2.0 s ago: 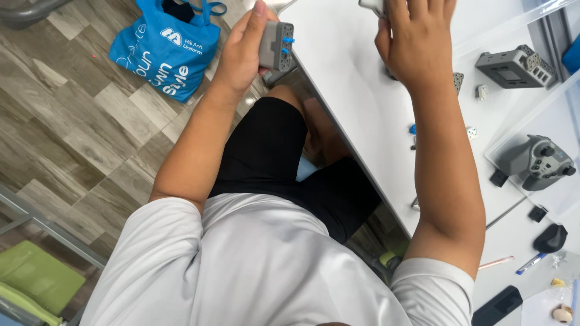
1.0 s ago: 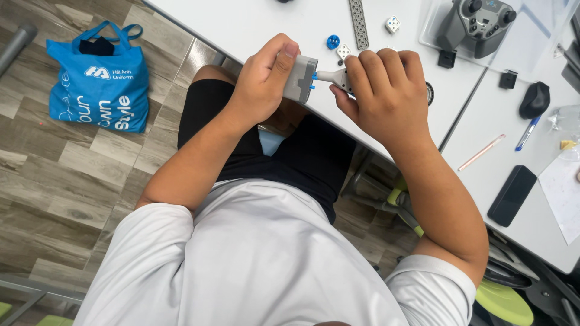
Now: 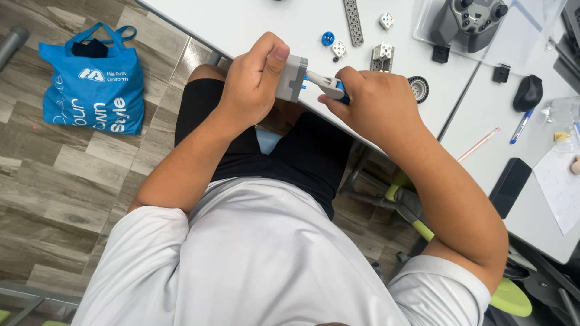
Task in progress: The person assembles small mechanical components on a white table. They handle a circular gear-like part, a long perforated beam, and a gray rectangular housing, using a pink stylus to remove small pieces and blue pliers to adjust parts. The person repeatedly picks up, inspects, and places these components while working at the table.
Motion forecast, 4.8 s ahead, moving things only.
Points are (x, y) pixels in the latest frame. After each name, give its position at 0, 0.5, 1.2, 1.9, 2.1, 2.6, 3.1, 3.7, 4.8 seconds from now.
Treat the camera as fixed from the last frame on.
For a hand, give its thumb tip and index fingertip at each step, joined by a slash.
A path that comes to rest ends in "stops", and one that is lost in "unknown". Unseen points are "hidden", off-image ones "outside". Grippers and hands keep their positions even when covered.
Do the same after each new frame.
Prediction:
gray rectangular motor housing: (290, 78) (295, 88) (228, 45) (301, 80) (301, 79) outside outside outside (368, 3)
blue-handled gray pliers: (333, 88) (337, 98) (367, 100) (340, 70) (340, 70) (384, 41) (376, 49) (357, 56) (357, 60)
small blue connector pin: (306, 78) (310, 91) (344, 85) hidden hidden hidden hidden hidden hidden
small blue connector pin: hidden hidden hidden hidden hidden hidden outside (369, 16) hidden
left hand: (283, 50)/(285, 65) (289, 57)/(292, 75) (258, 36)/(247, 35) (321, 51)/(315, 56) (326, 49)/(316, 58) outside outside outside outside
right hand: (323, 99)/(350, 91) (324, 110)/(350, 98) (360, 107)/(375, 101) (337, 76)/(355, 75) (333, 78)/(352, 74) (370, 47)/(385, 36) (367, 49)/(363, 45) (346, 61)/(342, 63) (341, 63)/(347, 73)

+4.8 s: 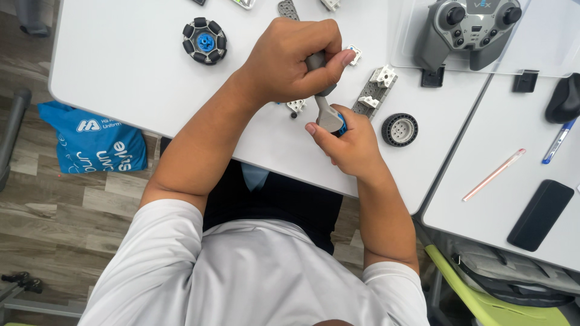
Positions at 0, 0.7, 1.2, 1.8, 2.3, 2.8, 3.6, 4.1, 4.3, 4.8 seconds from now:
gray rectangular motor housing: (318, 71) (304, 115) (244, 45) (304, 54) (315, 69) (325, 68) (318, 62) (286, 125) (281, 127) outside
blue-handled gray pliers: (330, 119) (344, 125) (334, 131) (321, 126) (321, 122) (328, 118) (325, 120) (332, 124) (328, 131) (330, 125)
small blue connector pin: hidden hidden hidden (305, 66) (314, 91) (312, 91) (310, 92) hidden hidden hidden
left hand: (345, 54)/(322, 60) (344, 94)/(330, 97) (283, 26)/(270, 24) (325, 6)/(319, 19) (353, 41)/(333, 47) (358, 52)/(336, 58) (342, 35)/(323, 45) (322, 109)/(311, 104) (317, 111)/(308, 110) outside
right hand: (308, 128)/(320, 133) (320, 129)/(328, 131) (323, 141)/(315, 135) (316, 132)/(305, 136) (314, 128)/(306, 136) (315, 120)/(318, 136) (311, 126)/(317, 139) (316, 131)/(325, 144) (314, 137)/(321, 146) (322, 128)/(314, 131)

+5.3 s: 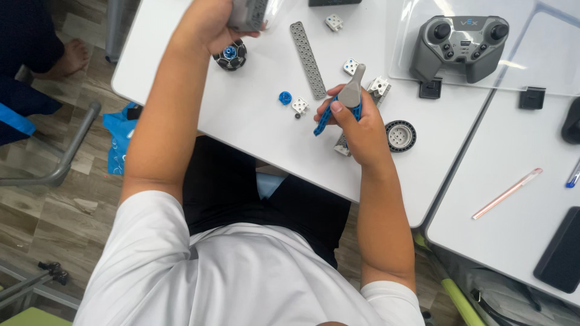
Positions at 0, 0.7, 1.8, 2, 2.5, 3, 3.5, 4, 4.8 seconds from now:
gray rectangular motor housing: (248, 49) (264, 91) (232, 161) (225, 148) (198, 178) (178, 170) (181, 165) (167, 180) (198, 123)
blue-handled gray pliers: (349, 96) (374, 92) (430, 77) (428, 72) (417, 73) (405, 73) (397, 74) (386, 76) (379, 78)
right hand: (336, 103)/(332, 92) (362, 94)/(373, 77) (424, 89)/(411, 59) (419, 85)/(408, 56) (404, 84)/(395, 57) (392, 84)/(387, 61) (379, 83)/(376, 63) (367, 88)/(368, 70) (362, 92)/(363, 75)

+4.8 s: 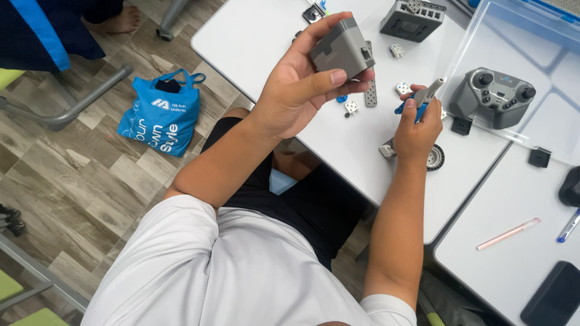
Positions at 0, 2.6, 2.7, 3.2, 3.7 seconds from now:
blue-handled gray pliers: (421, 98) (416, 110) (421, 112) (321, 115) (273, 36)
right hand: (410, 101)/(410, 92) (388, 115)/(390, 122) (395, 117)/(392, 124) (336, 155)/(343, 140) (411, 70)/(427, 53)

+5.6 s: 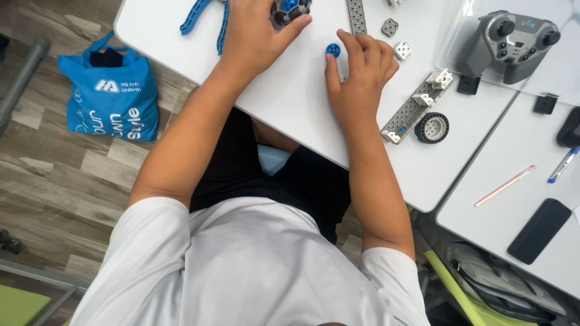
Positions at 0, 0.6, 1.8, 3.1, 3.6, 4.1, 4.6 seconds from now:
round omni wheel with blue hub: hidden (334, 36) (342, 51) (345, 52) (347, 56) (348, 57) (354, 48)
right hand: (327, 58)/(340, 33) (330, 57)/(356, 25) (341, 64)/(356, 36) (347, 68)/(359, 39) (347, 67)/(361, 43) (348, 66)/(362, 44) (339, 63)/(370, 27)

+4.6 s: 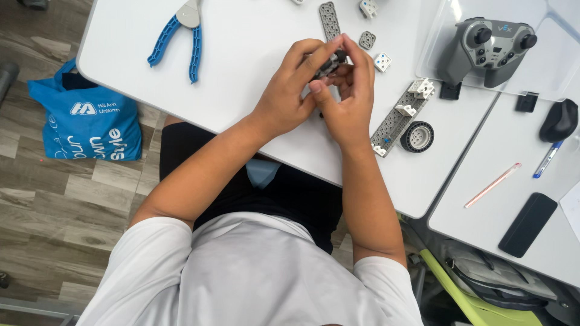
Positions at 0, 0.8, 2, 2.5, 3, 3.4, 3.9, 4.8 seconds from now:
round omni wheel with blue hub: (330, 65) (313, 53) (301, 46) (293, 46) (293, 38) (300, 58) (294, 74) (314, 103)
pink stylus pen: (492, 186) (492, 186) (492, 186) (492, 186) (492, 186) (485, 161) (468, 162) hidden
left hand: (326, 84)/(334, 39) (294, 55)/(310, 24) (299, 51)/(299, 39) (291, 53)/(292, 35) (291, 57)/(289, 22) (308, 62)/(302, 34) (308, 79)/(299, 50) (291, 81)/(324, 82)
right hand: (317, 79)/(346, 39) (318, 82)/(334, 47) (312, 72)/(326, 45) (303, 77)/(318, 46) (328, 85)/(344, 63) (467, 168)/(475, 176) (453, 175)/(466, 165) (305, 123)/(314, 141)

